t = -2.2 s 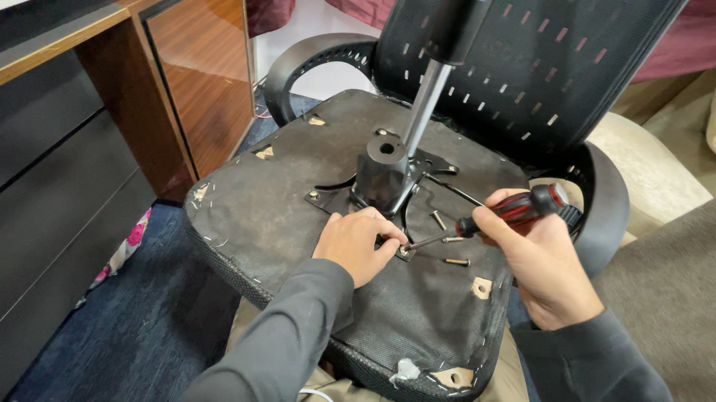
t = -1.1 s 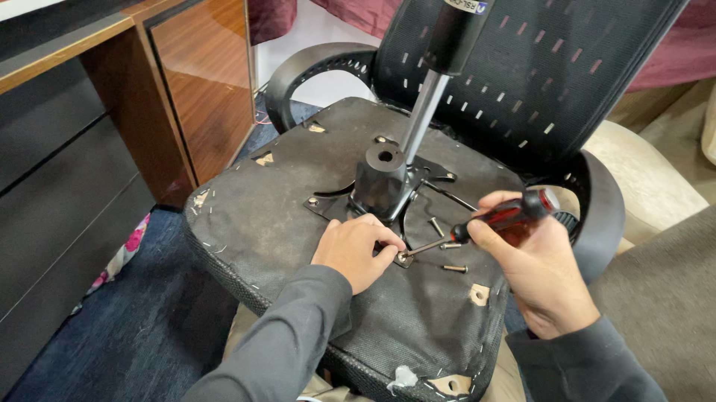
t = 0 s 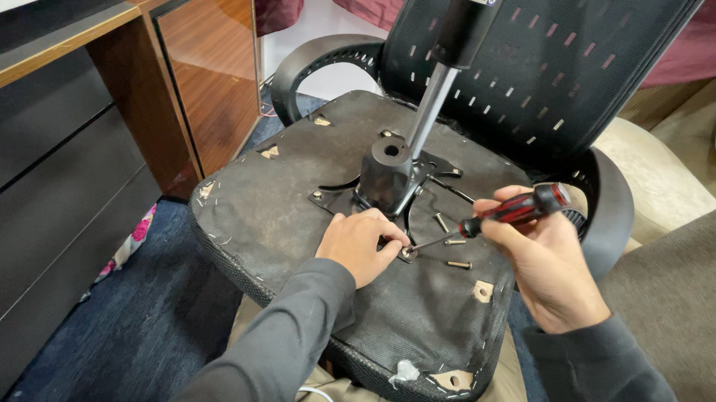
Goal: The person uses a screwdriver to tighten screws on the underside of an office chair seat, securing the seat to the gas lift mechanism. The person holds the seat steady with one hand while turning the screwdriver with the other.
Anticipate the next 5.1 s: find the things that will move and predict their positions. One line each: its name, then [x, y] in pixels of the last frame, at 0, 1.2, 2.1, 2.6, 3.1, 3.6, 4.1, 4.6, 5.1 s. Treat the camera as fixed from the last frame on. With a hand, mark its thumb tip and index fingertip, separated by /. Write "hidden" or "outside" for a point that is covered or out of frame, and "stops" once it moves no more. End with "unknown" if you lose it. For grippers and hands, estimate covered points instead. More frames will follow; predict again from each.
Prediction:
left hand: [399, 244]/[401, 247] [398, 245]/[400, 246] [417, 263]/[414, 250] [416, 263]/[414, 244] stops
right hand: [490, 225]/[500, 197] [489, 227]/[498, 207] [473, 219]/[491, 205] [472, 229]/[482, 219] [473, 230]/[488, 220] [488, 234]/[498, 204] [477, 215]/[480, 208] [472, 218]/[479, 207] [483, 221]/[490, 201]

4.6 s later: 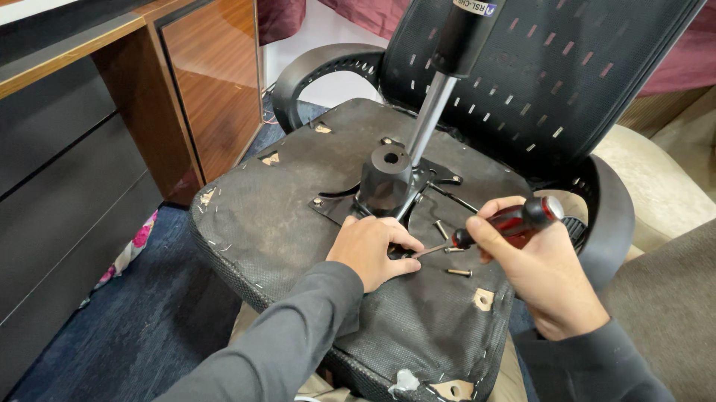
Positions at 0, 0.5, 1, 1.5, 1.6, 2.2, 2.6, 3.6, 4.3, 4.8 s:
right hand: [470, 224]/[477, 214] [481, 228]/[487, 208] [481, 224]/[490, 204] [479, 227]/[489, 209] [490, 234]/[499, 208] [482, 224]/[491, 212] [484, 236]/[499, 215] [478, 223]/[484, 219] [471, 232]/[474, 215] [477, 228]/[486, 213]

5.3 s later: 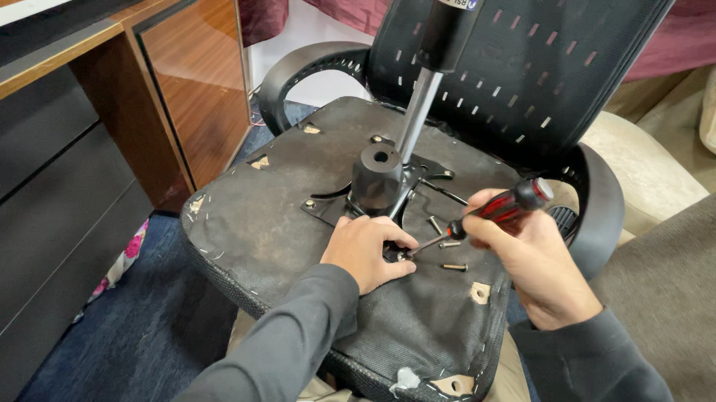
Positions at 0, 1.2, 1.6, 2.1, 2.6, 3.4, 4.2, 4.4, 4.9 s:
right hand: [468, 225]/[470, 209] [465, 227]/[476, 207] [464, 233]/[477, 223] [469, 221]/[471, 216] [476, 226]/[483, 209] [485, 226]/[493, 204] [486, 218]/[497, 201] [496, 204]/[504, 193] [486, 221]/[498, 199]

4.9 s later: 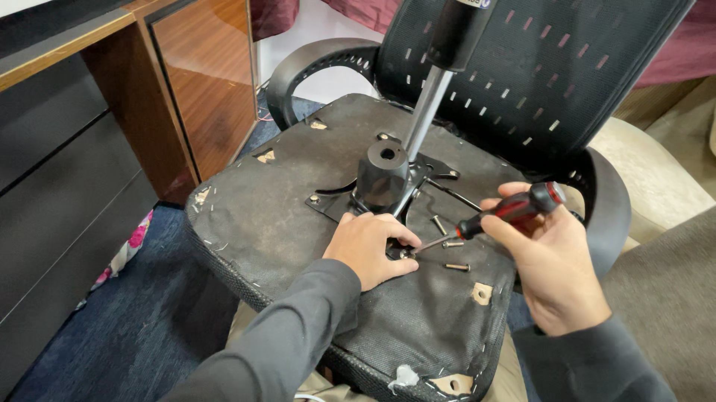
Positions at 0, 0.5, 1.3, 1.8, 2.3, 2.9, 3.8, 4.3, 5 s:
right hand: [492, 220]/[505, 199] [492, 203]/[496, 196] [475, 219]/[482, 206] [484, 226]/[491, 207] [480, 241]/[483, 222] [484, 223]/[490, 202] [488, 228]/[503, 195] [474, 221]/[482, 213] [489, 227]/[498, 206]

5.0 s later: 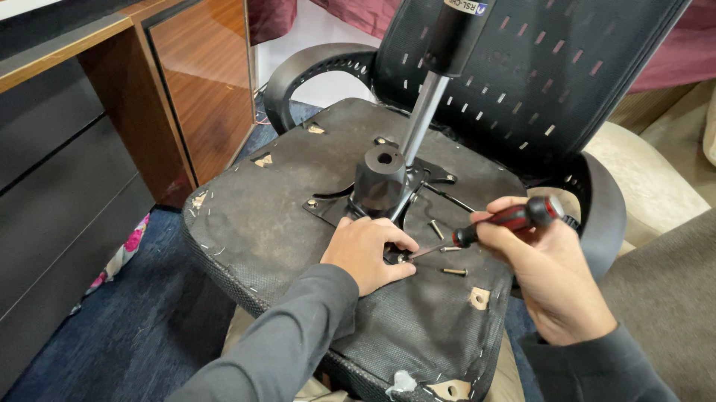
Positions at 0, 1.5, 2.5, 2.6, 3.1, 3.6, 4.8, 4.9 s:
right hand: [486, 232]/[494, 212] [478, 236]/[493, 204] [484, 235]/[492, 204] [475, 222]/[482, 212] [487, 241]/[495, 206] [484, 224]/[494, 212] [480, 245]/[483, 223] [471, 241]/[479, 218]

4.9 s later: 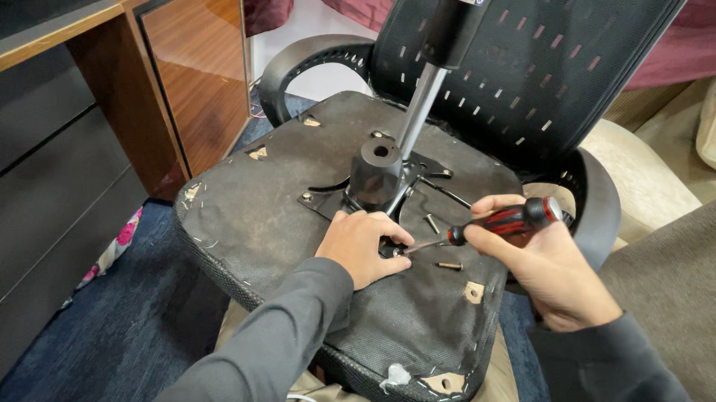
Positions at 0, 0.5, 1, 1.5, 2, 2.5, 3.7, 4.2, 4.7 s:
right hand: [470, 236]/[478, 213] [481, 232]/[497, 203] [488, 224]/[498, 201] [482, 234]/[499, 206] [466, 234]/[482, 213] [490, 232]/[502, 205] [489, 216]/[502, 198] [493, 224]/[514, 191] [481, 220]/[495, 198]

